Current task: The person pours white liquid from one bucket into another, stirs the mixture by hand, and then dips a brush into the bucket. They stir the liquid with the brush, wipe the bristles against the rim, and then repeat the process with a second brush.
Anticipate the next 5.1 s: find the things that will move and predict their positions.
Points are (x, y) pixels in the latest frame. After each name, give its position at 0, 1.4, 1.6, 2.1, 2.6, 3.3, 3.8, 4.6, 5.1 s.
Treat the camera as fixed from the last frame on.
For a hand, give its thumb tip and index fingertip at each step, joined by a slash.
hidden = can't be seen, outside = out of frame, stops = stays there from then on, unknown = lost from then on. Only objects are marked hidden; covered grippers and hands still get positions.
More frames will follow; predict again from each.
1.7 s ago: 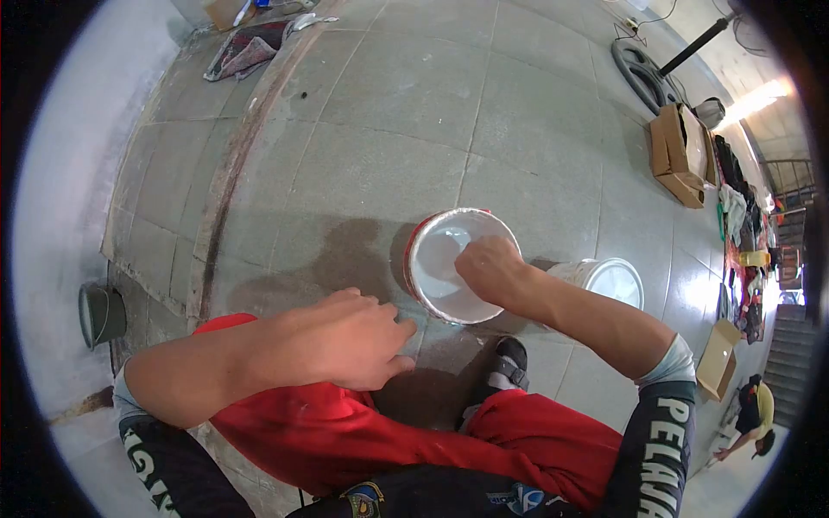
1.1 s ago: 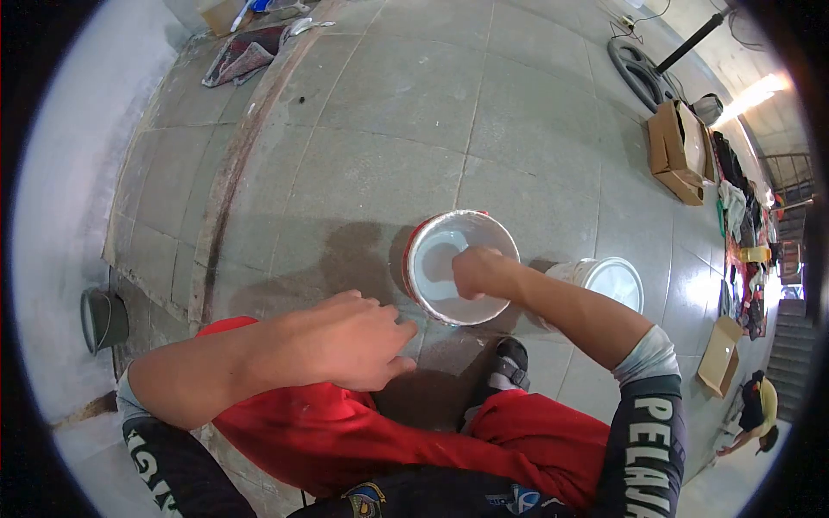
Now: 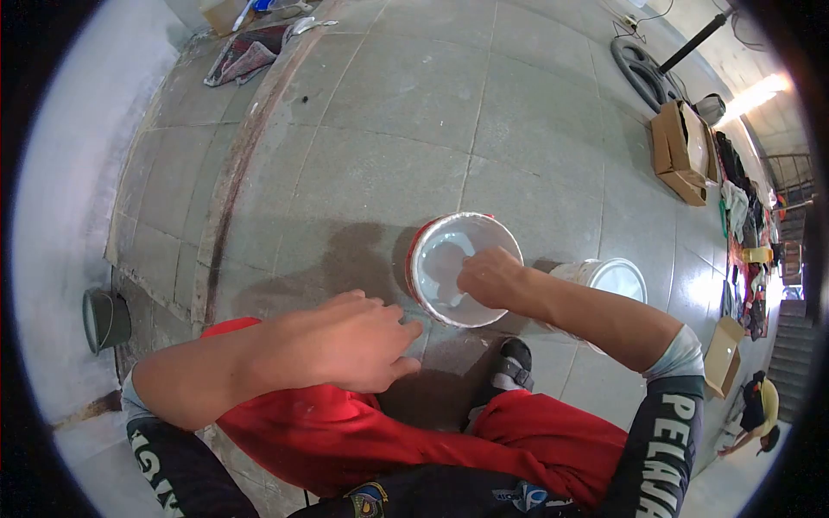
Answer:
right hand: (474, 282)/(476, 284) (454, 268)/(453, 269) (470, 287)/(472, 287) (472, 277)/(468, 277) (470, 262)/(473, 262) (473, 292)/(476, 291) (469, 291)/(476, 293) (461, 279)/(460, 280) (465, 267)/(468, 267)

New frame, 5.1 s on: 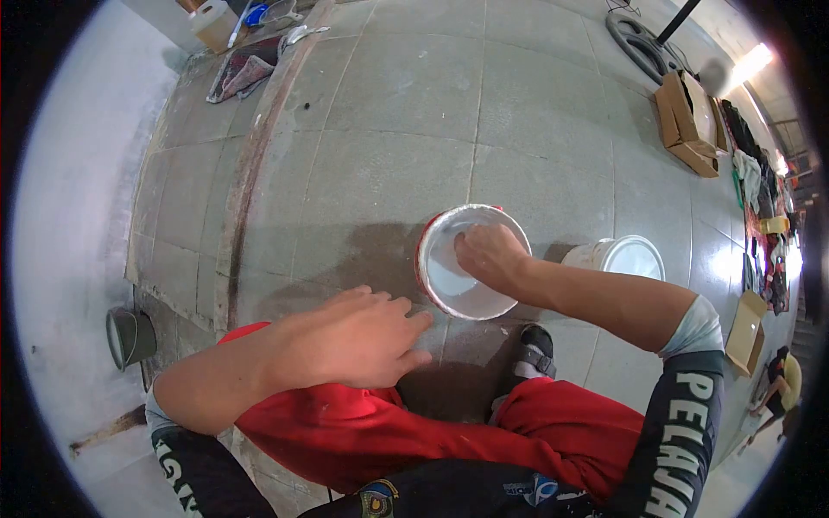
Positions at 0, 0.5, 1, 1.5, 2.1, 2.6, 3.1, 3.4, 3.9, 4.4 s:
open white paint bucket with red handle: (473, 262) (473, 262) (473, 262) (473, 262) (473, 262) (473, 262) (473, 262) (473, 262) (447, 246) (368, 129)
left hand: (418, 356)/(417, 315) (419, 354)/(409, 323) (418, 357)/(416, 316) (415, 357)/(414, 313) (415, 355)/(412, 314) (416, 332)/(399, 303) (417, 228)/(431, 252) (425, 217)/(421, 240) (418, 153)/(410, 157) (305, 93)/(319, 106)
right hand: (476, 255)/(479, 255) (477, 261)/(480, 263) (472, 272)/(469, 270) (485, 279)/(480, 277) (475, 272)/(474, 271) (483, 275)/(476, 271) (487, 277)/(481, 273) (486, 278)/(485, 271) (451, 224)/(458, 225) (347, 121)/(350, 117)

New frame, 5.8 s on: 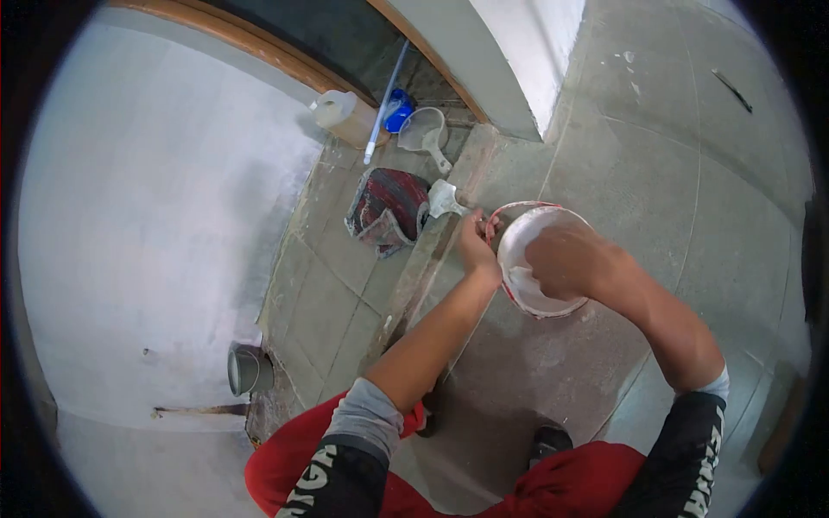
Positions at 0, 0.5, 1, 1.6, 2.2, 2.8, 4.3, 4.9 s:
open white paint bucket with red handle: (549, 260) (459, 251) stops
narrow paintbrush with wooden handle: (527, 281) (539, 296) (517, 263) (438, 236) (476, 263) (488, 261) (414, 258) (412, 262)
left hand: (466, 210)/(479, 226) (446, 311)/(438, 312) (420, 365)/(432, 360) (352, 375)/(364, 365) (325, 294)/(334, 282) (334, 287)/(349, 265) (403, 276)/(407, 305) (395, 288)/(402, 314)
right hand: (545, 274)/(548, 269) (557, 300)/(560, 296) (514, 257)/(535, 264) (446, 221)/(450, 246) (492, 262)/(506, 271) (503, 270)/(514, 276) (427, 188)/(450, 186) (453, 189)/(459, 182)

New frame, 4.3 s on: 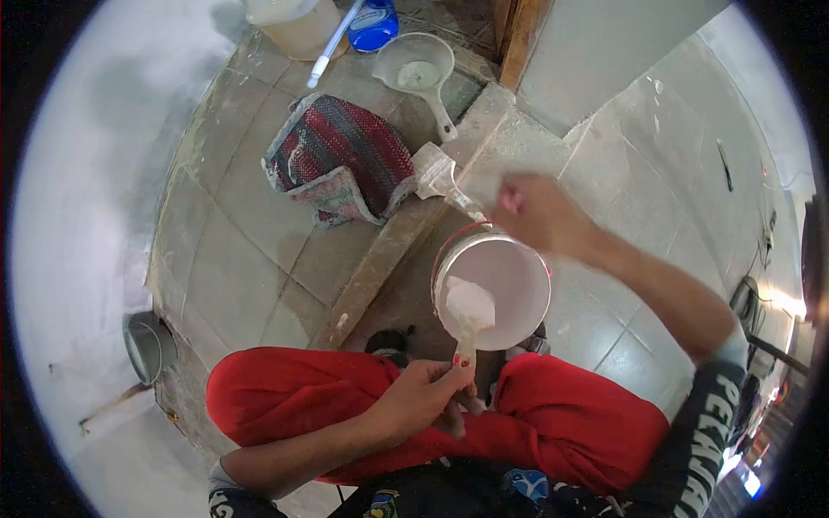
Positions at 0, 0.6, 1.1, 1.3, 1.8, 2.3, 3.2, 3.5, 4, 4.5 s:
narrow paintbrush with wooden handle: (469, 326) (476, 339) (483, 327) (480, 329) (471, 348) (474, 354) (469, 341) (471, 331) (466, 341) (460, 343)
wide white-stained paintbrush: (439, 176) (449, 173) (455, 175) (502, 185) (530, 302) (515, 314) (523, 288) (545, 278) (532, 290) (503, 297)
left hand: (469, 364)/(471, 394) (475, 392)/(476, 414) (480, 376)/(473, 408) (477, 379)/(469, 407) (462, 395)/(452, 416) (456, 394)/(443, 420) (452, 388)/(428, 410) (442, 389)/(425, 385) (437, 375)/(429, 364) (429, 383)/(418, 367)
right hand: (487, 212)/(506, 206) (471, 180)/(474, 168) (488, 176)/(493, 163) (538, 195)/(547, 200) (580, 281)/(593, 289) (558, 288)/(577, 291) (565, 273)/(580, 278) (595, 268)/(600, 274) (582, 275)/(561, 259) (553, 284)/(520, 271)

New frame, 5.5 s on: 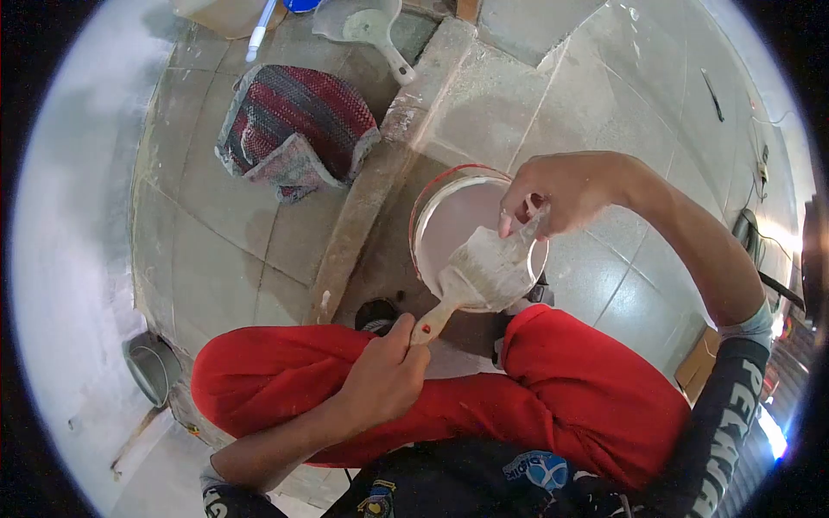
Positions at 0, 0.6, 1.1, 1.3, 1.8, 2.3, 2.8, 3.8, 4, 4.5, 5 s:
narrow paintbrush with wooden handle: (449, 300) (462, 303) (462, 304) (462, 314) (457, 320) (460, 325) (461, 322) (451, 312) stops
wide white-stained paintbrush: (499, 260) (485, 269) (506, 250) (535, 222) (503, 269) (501, 263) (506, 247) (530, 226) (532, 223) (530, 243) (536, 259)
left hand: (423, 355)/(414, 343) (470, 314)/(455, 348) (471, 324)/(460, 349) (454, 355)/(450, 370) (443, 371)/(436, 372) (449, 380)/(441, 388) (448, 382)/(438, 388) (433, 369)/(430, 371) (431, 370)/(418, 356) (432, 375)/(422, 354) (420, 366)/(414, 336)
right hand: (539, 236)/(506, 226) (522, 244)/(486, 244) (547, 231)/(512, 224) (595, 209)/(556, 192) (546, 243)/(565, 215) (542, 233)/(551, 206) (543, 227)/(552, 200) (576, 223)/(588, 198) (583, 211)/(606, 193) (586, 226)/(611, 206) (601, 247)/(607, 227)

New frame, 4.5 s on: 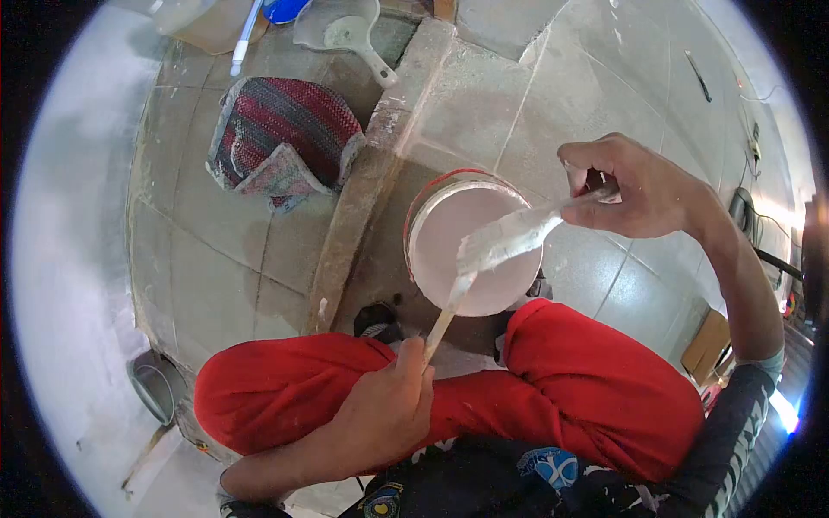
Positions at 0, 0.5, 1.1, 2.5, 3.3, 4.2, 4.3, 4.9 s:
narrow paintbrush with wooden handle: (449, 308) (446, 307) (442, 305) (445, 299) (450, 287) (451, 296) stops
wide white-stained paintbrush: (518, 233) (526, 249) (501, 273) (485, 278) (521, 228) (528, 250) (529, 236) (521, 233)
left hand: (429, 375)/(418, 354) (416, 366)/(408, 336) (420, 366)/(410, 338) (425, 358)/(416, 327) (433, 351)/(418, 342) (441, 338)/(441, 361) (439, 340)/(437, 361) (442, 361)/(433, 373)
right hand: (574, 212)/(598, 189) (591, 232)/(596, 211) (567, 269)/(581, 249) (573, 296)/(580, 275) (586, 231)/(599, 220) (585, 239)/(585, 216) (588, 216)/(593, 196) (584, 240)/(580, 224)

